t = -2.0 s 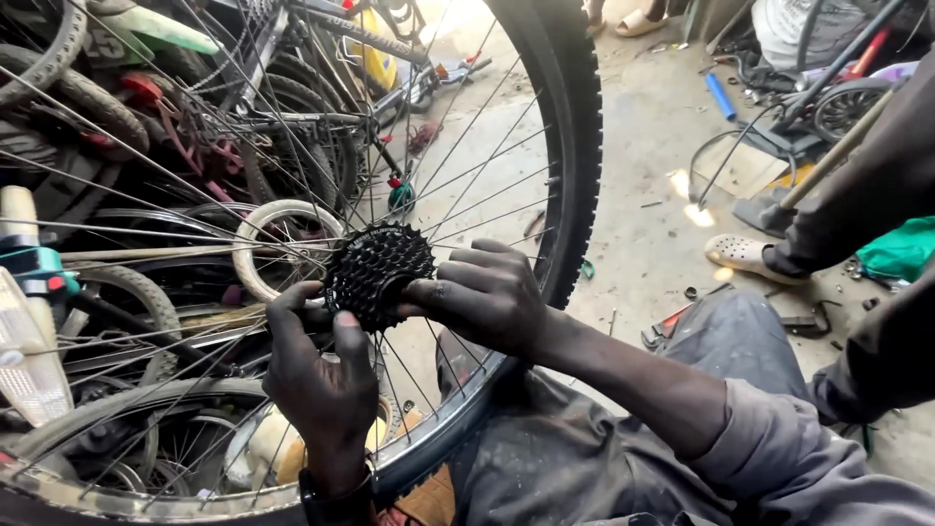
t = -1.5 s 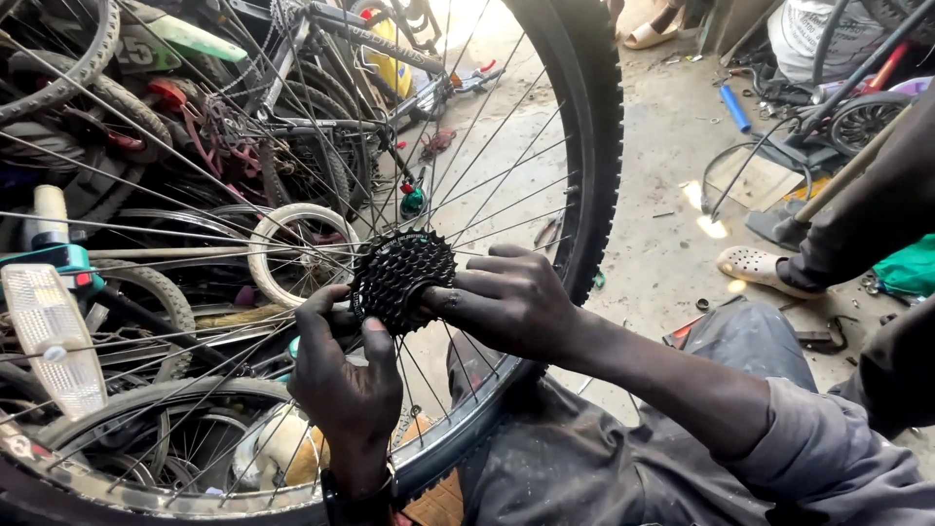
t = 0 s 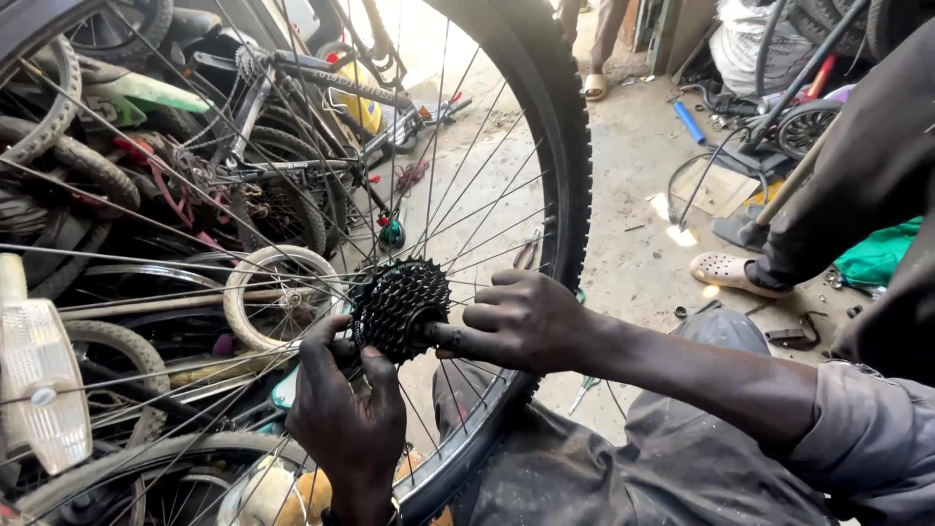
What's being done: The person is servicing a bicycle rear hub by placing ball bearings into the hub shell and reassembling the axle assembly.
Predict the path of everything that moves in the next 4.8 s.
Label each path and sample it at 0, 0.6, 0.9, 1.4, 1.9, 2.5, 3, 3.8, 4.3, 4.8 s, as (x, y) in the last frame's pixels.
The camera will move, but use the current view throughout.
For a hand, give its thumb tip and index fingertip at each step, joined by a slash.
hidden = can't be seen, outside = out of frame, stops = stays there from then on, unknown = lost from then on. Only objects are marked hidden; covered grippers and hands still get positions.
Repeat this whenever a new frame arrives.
bicycle rear wheel with knobby tire and black sprockets: (397, 307) (398, 306) (402, 306) (408, 305) (389, 302) (366, 334) (369, 335) (374, 307) (383, 302) (395, 296)
left hand: (365, 355)/(342, 317) (366, 354)/(342, 314) (370, 352)/(347, 313) (375, 349)/(352, 309) (349, 317)/(339, 306) (301, 284)/(300, 305) (328, 290)/(322, 298) (334, 272)/(347, 263) (341, 279)/(349, 249) (364, 268)/(368, 240)
right hand: (455, 335)/(430, 327) (459, 327)/(423, 323) (450, 333)/(439, 322) (455, 333)/(440, 311) (463, 357)/(454, 346) (438, 385)/(455, 402) (539, 341)/(508, 326) (534, 355)/(529, 369) (538, 359)/(530, 363) (473, 338)/(473, 330)

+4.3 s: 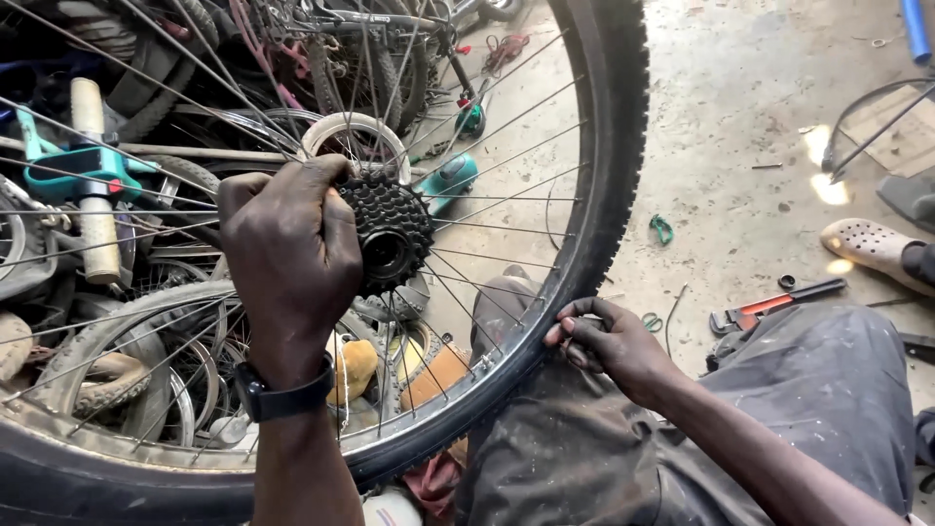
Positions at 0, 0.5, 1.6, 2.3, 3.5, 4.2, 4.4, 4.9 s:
bicycle rear wheel with knobby tire and black sprockets: (377, 234) (386, 232) (389, 241) (391, 237) (391, 228) (411, 226) stops
left hand: (326, 197)/(342, 157) (349, 190)/(360, 151) (353, 204)/(373, 160) (359, 206)/(371, 162) (358, 178)/(378, 160) (376, 186)/(394, 150) (385, 189)/(399, 145) (383, 177)/(403, 154)
right hand: (570, 320)/(560, 321) (479, 299)/(482, 288) (440, 289)/(420, 274) (444, 285)/(436, 274) (642, 357)/(622, 336) (627, 375)/(590, 333) (620, 353)/(593, 338) (481, 273)/(470, 268)

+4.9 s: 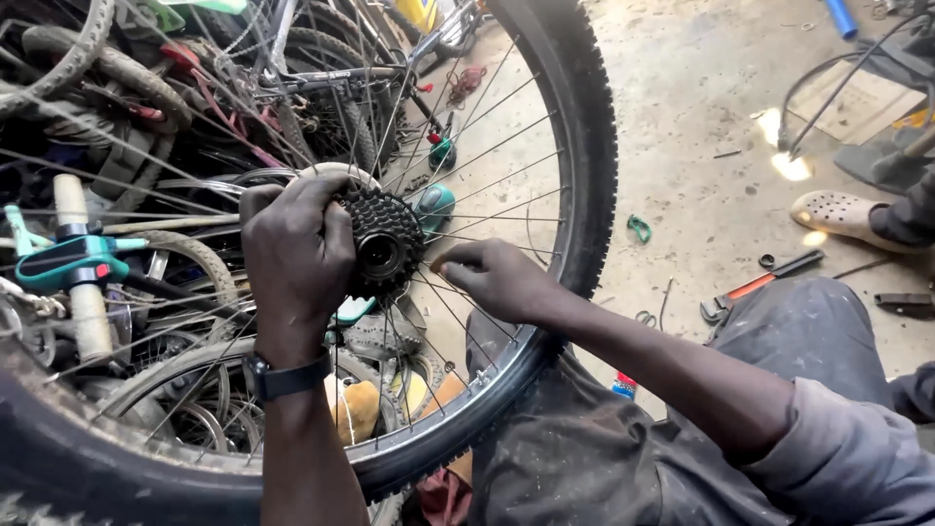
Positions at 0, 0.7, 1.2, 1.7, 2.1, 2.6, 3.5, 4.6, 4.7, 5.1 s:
bicycle rear wheel with knobby tire and black sprockets: (373, 244) (364, 256) (331, 246) (348, 261) (341, 250) (349, 234) (353, 235) (350, 249) stops
left hand: (336, 204)/(353, 183) (279, 384)/(241, 351) (223, 263)/(246, 271) (259, 214)/(265, 233) (259, 206)/(277, 228) (274, 199)/(280, 218) (272, 192)/(277, 217) (271, 207)/(277, 228) stops
right hand: (444, 279)/(436, 277) (405, 295)/(426, 304) (359, 305)/(362, 303) (335, 335)/(332, 350) (554, 316)/(535, 295) (569, 293)/(559, 299) (476, 265)/(475, 257) (388, 280)/(384, 274) (385, 281)/(394, 280) (385, 287)/(390, 274)

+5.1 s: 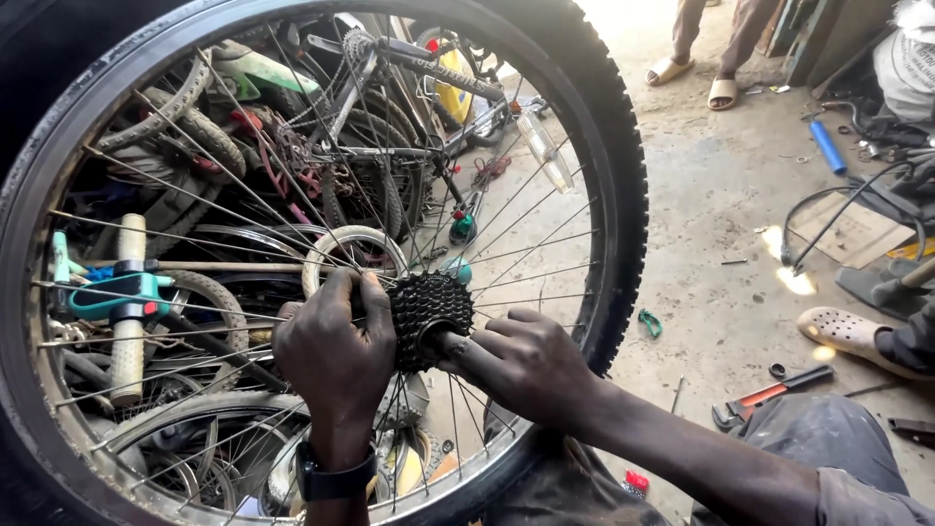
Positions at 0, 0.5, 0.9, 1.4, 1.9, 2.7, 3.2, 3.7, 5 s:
bicycle rear wheel with knobby tire and black sprockets: (424, 320) (427, 319) (424, 317) (423, 306) (418, 309) (401, 315) (408, 320) (413, 315) (436, 327)
left hand: (364, 278)/(365, 296) (364, 276)/(361, 295) (365, 271)/(360, 288) (373, 262)/(361, 273) (366, 273)/(356, 284) (353, 268)/(344, 277) (372, 270)/(365, 274) (375, 266)/(371, 274) (399, 268)/(390, 279)
right hand: (456, 361)/(458, 349) (450, 360)/(446, 339) (500, 373)/(486, 366) (658, 460)/(627, 450) (616, 421)/(617, 433) (478, 363)/(476, 362) (430, 338)/(429, 341) (452, 355)/(446, 352) (458, 369)/(455, 356)

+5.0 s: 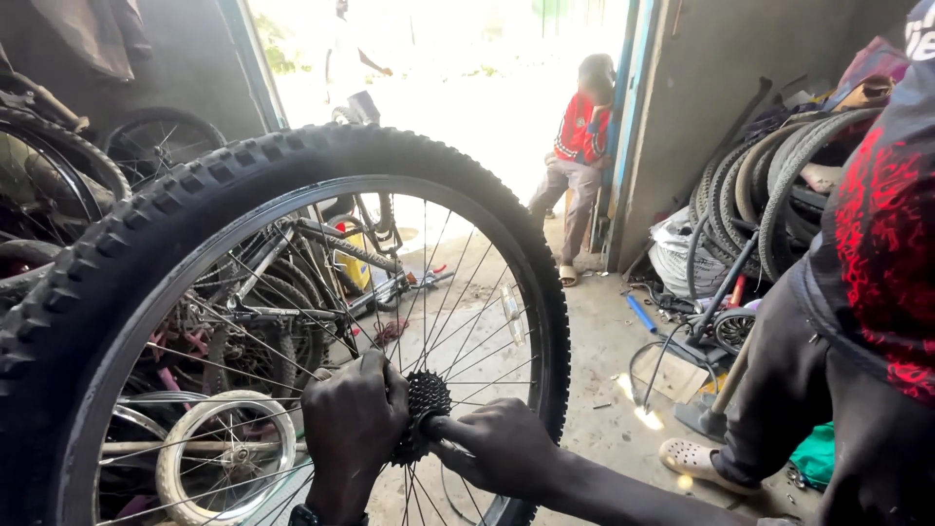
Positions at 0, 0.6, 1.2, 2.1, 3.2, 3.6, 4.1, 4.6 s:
bicycle rear wheel with knobby tire and black sprockets: (412, 415) (406, 422) (400, 430) (342, 452) (353, 458) (356, 462) (366, 462) (364, 457)

